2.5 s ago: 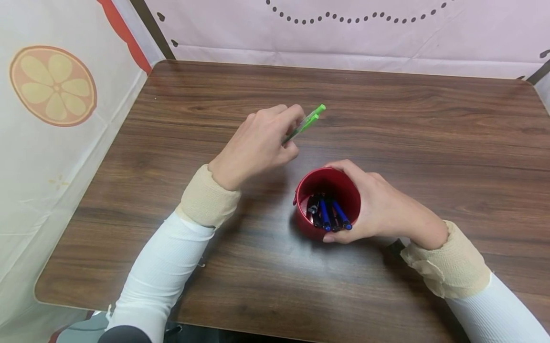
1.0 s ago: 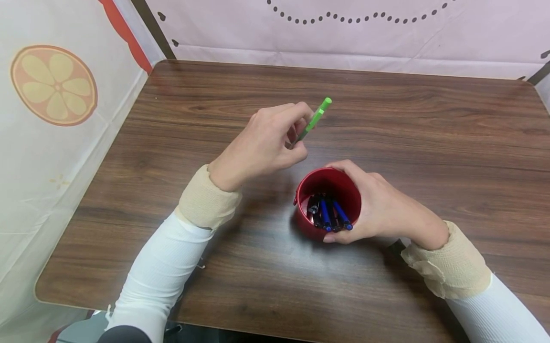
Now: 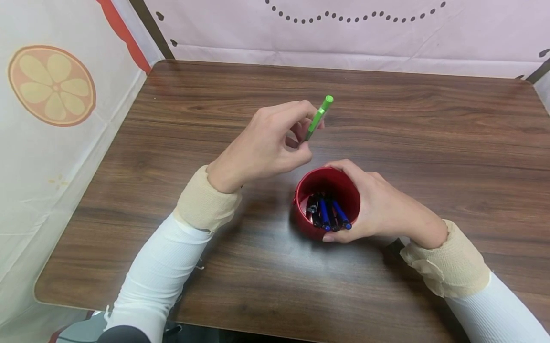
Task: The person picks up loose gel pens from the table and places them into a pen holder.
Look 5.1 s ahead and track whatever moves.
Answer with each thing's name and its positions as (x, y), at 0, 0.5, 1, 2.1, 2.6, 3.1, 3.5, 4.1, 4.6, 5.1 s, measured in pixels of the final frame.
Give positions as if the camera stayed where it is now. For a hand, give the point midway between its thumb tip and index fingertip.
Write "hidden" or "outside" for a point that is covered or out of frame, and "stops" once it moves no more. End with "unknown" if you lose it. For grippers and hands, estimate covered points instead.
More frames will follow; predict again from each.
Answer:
pair of green gel pens: (316, 121) (317, 122) (319, 125) (329, 158) (324, 176) (308, 191) stops
left hand: (298, 138) (304, 139) (309, 143) (319, 167) (323, 175) (320, 159) (315, 152) (309, 146) (304, 144) (297, 142)

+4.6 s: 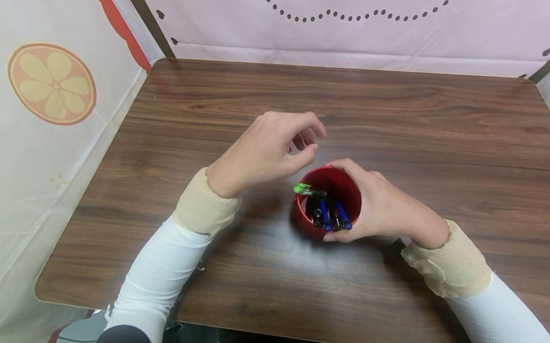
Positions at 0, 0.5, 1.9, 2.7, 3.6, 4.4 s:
left hand: (305, 143) (298, 141) (284, 136) (274, 137) (260, 142) (247, 141)

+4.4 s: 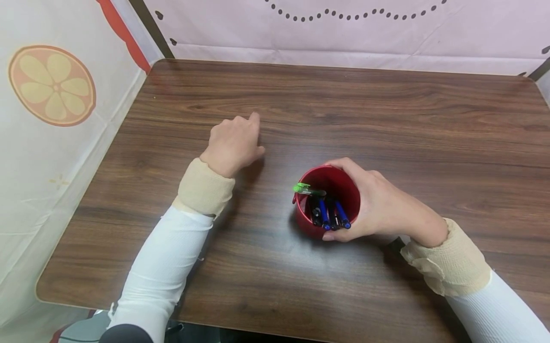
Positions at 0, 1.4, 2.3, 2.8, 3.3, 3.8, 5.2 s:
black gel pen: hidden hidden hidden hidden (252, 155) (254, 153) (267, 147)
left hand: (246, 141) (233, 144) (239, 143) (248, 137) (255, 134) (258, 131) (270, 125)

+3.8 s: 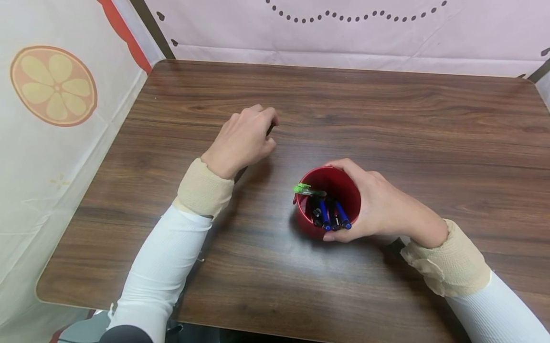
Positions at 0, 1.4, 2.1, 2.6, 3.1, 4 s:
black gel pen: (254, 153) (267, 147) (272, 146) (278, 145) (282, 143) (289, 137)
left hand: (259, 132) (271, 126) (275, 123) (279, 124) (281, 122) (280, 113)

